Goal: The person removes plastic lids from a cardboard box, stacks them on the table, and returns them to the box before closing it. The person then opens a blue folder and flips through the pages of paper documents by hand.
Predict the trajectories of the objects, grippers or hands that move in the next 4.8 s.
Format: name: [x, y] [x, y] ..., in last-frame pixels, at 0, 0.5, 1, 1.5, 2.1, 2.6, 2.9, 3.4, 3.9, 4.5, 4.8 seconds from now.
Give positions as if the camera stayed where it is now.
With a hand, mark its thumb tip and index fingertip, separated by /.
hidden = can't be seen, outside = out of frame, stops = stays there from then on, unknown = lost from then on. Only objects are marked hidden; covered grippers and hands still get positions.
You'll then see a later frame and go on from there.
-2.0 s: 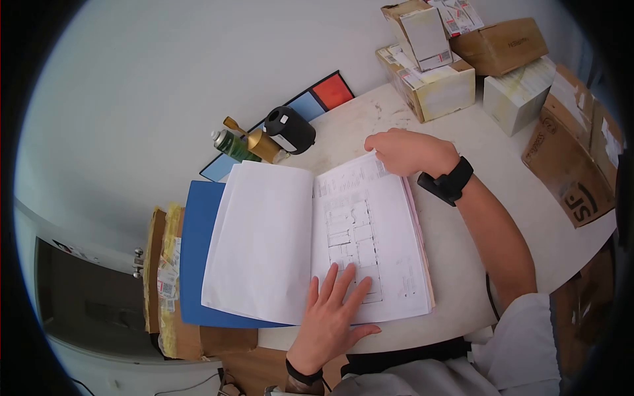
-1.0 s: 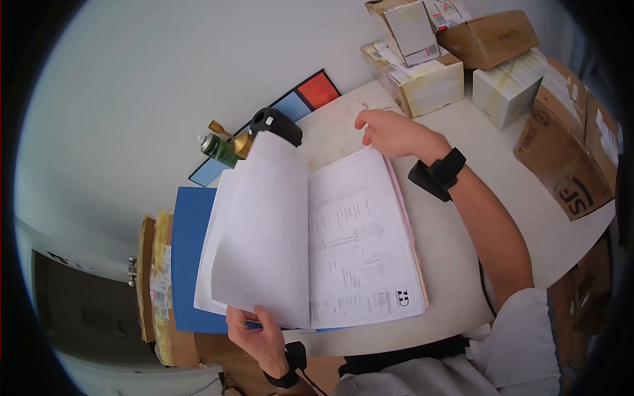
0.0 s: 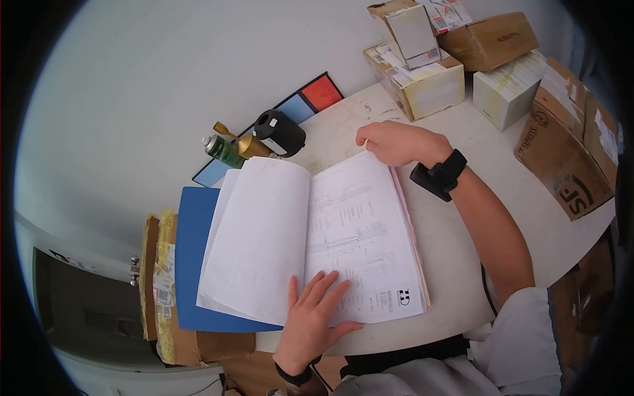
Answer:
left hand: [358, 325]/[345, 284] [274, 297]/[269, 298] [364, 326]/[345, 283] [360, 328]/[342, 283] [366, 325]/[346, 283] [364, 322]/[349, 284] [336, 303]/[336, 295] [274, 297]/[275, 313] [362, 329]/[346, 304] [356, 316]/[345, 287] [349, 313]/[339, 287]
right hand: [373, 143]/[366, 144] [381, 132]/[366, 127] [372, 147]/[364, 146] [370, 147]/[363, 148] [368, 147]/[363, 148] [373, 142]/[366, 141] [373, 138]/[366, 138] [373, 135]/[364, 131] [372, 148]/[366, 148] [376, 149]/[378, 148] [386, 152]/[378, 148]

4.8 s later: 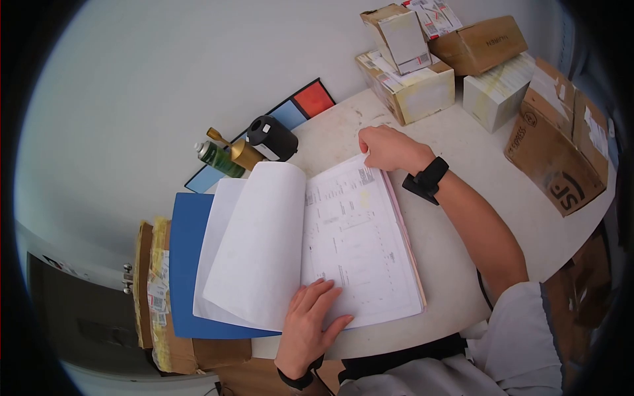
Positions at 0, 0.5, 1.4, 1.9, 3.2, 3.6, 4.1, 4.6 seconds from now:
blue folder: [185, 265] [185, 265] [185, 265] [185, 265] [185, 265] [185, 265] [185, 265] [186, 279]
left hand: [347, 315]/[337, 290] [362, 317]/[345, 281] [265, 303]/[244, 282] [348, 322]/[317, 288] [377, 360]/[374, 320] [331, 328]/[302, 275] [364, 330]/[328, 275] [300, 305]/[275, 263]
right hand: [378, 156]/[371, 152] [350, 152]/[345, 144] [354, 186]/[357, 166] [362, 192]/[366, 170] [301, 291]/[290, 272] [366, 183]/[371, 161] [368, 178]/[367, 151] [359, 181]/[360, 153]

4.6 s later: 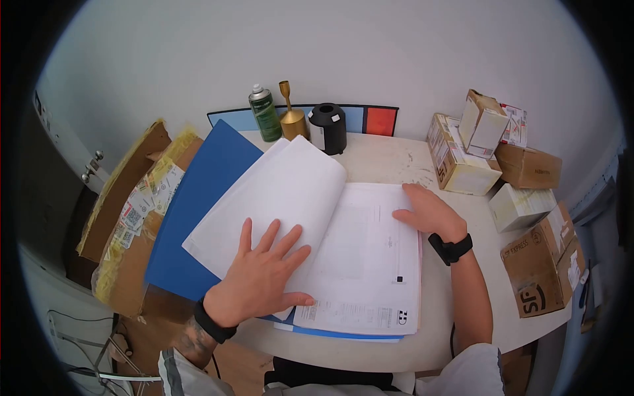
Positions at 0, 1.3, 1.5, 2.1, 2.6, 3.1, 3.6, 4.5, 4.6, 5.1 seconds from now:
stack of paper documents: [319, 247] [327, 257] [336, 261] [360, 274] [355, 276] [358, 276] [373, 286] [354, 275] stops
blue folder: [188, 213] [232, 214] [243, 217] [255, 271] [252, 276] stops
left hand: [307, 298]/[299, 246] [259, 243]/[244, 235] [271, 252]/[259, 245] [358, 316]/[369, 281] [360, 319]/[358, 274] [365, 346]/[365, 312] outside/[415, 388] [380, 360]/[381, 304] [378, 361]/[380, 305] [380, 359]/[370, 303]
right hand: [397, 213]/[406, 191] [397, 219]/[410, 205] [414, 219]/[426, 205] [419, 209]/[426, 198] [439, 212]/[430, 197] [432, 208]/[432, 194] [426, 313]/[344, 281] [430, 218]/[431, 215] [432, 216]/[433, 214] [436, 212]/[431, 204]

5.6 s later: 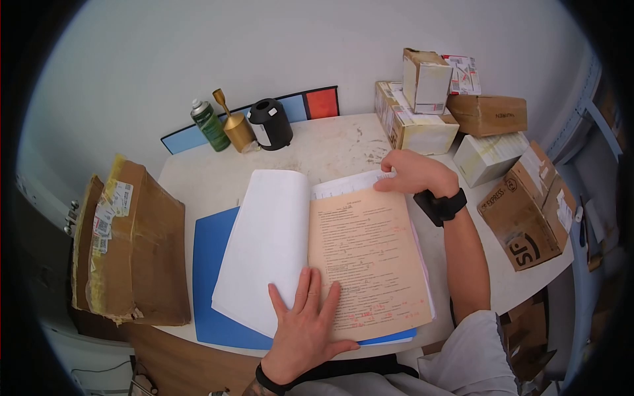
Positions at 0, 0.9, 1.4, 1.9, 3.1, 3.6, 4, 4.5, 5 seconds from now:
stack of paper documents: [311, 259] [305, 259] [305, 260] [305, 258] [302, 257] [301, 257] [298, 259] stops
left hand: [361, 347]/[333, 287] [360, 347]/[349, 302] [349, 350]/[332, 289] [345, 361]/[333, 311] unknown
right hand: [380, 183]/[389, 172] [338, 271]/[312, 244] [379, 197]/[382, 175] [386, 227]/[366, 215] [372, 206]/[381, 184] [373, 189]/[379, 172] [369, 226]/[363, 226] [300, 309]/[273, 283] [373, 182]/[374, 180]

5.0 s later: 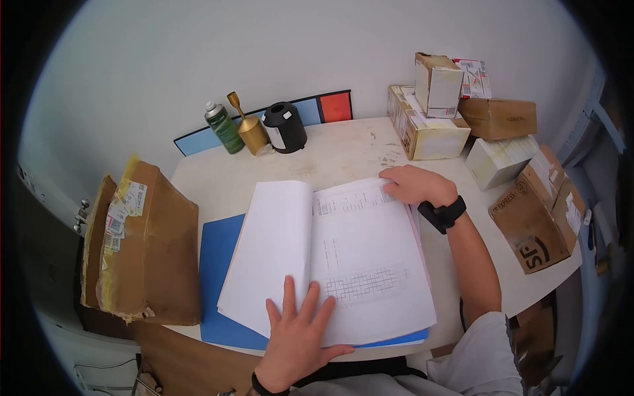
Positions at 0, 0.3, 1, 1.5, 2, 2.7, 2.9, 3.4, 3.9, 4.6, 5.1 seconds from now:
stack of paper documents: [313, 265] [316, 263] [318, 263] [320, 260] [325, 259] [318, 261] [317, 259] [331, 256] [320, 261] [322, 264] [308, 263]
left hand: [351, 351]/[332, 304] [342, 336]/[340, 313] [291, 355]/[290, 378] [359, 344]/[357, 322] outside/[403, 390] [361, 343]/[346, 308] [350, 327]/[343, 314] [287, 320]/[285, 307] outside/[320, 391] outside/[400, 380] [365, 351]/[343, 294]
right hand: [387, 185]/[388, 183] [385, 177]/[389, 183] [389, 183]/[393, 186] [380, 176]/[384, 168] [372, 309]/[320, 284] [378, 181]/[376, 183] [382, 177]/[380, 181] [397, 163]/[398, 168] [386, 183]/[388, 180] [343, 325]/[301, 290] [355, 203]/[360, 191]

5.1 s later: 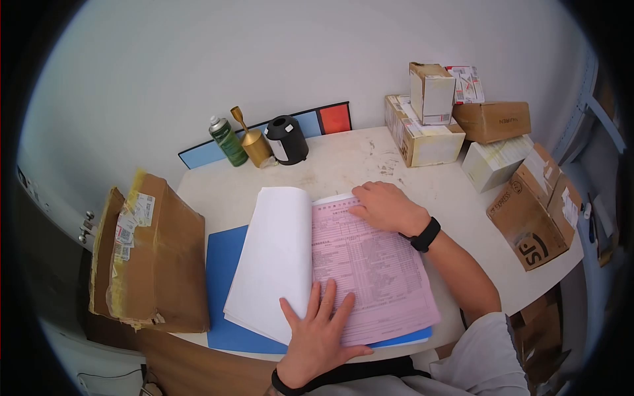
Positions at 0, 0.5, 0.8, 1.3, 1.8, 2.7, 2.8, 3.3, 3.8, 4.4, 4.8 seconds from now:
stack of paper documents: [315, 269] [314, 270] [312, 270] [285, 274] [301, 274] [299, 275] [293, 277] [307, 271] [310, 269] [298, 269] [287, 272]
left hand: [372, 350]/[349, 297] [349, 356]/[338, 308] [348, 359]/[336, 312] outside [333, 356]/[323, 317] outside/[330, 369] outside [329, 357]/[317, 314] [331, 359]/[318, 312] [321, 381]/[317, 343] [341, 378]/[338, 347]
right hand: [357, 211]/[361, 199] [387, 204]/[386, 195] [378, 207]/[388, 191] [362, 301]/[345, 290] [313, 291]/[300, 262] [360, 271]/[356, 245] [336, 310]/[327, 276] [350, 255]/[351, 211] [379, 231]/[392, 195] [378, 250]/[364, 235] [301, 351]/[282, 316]

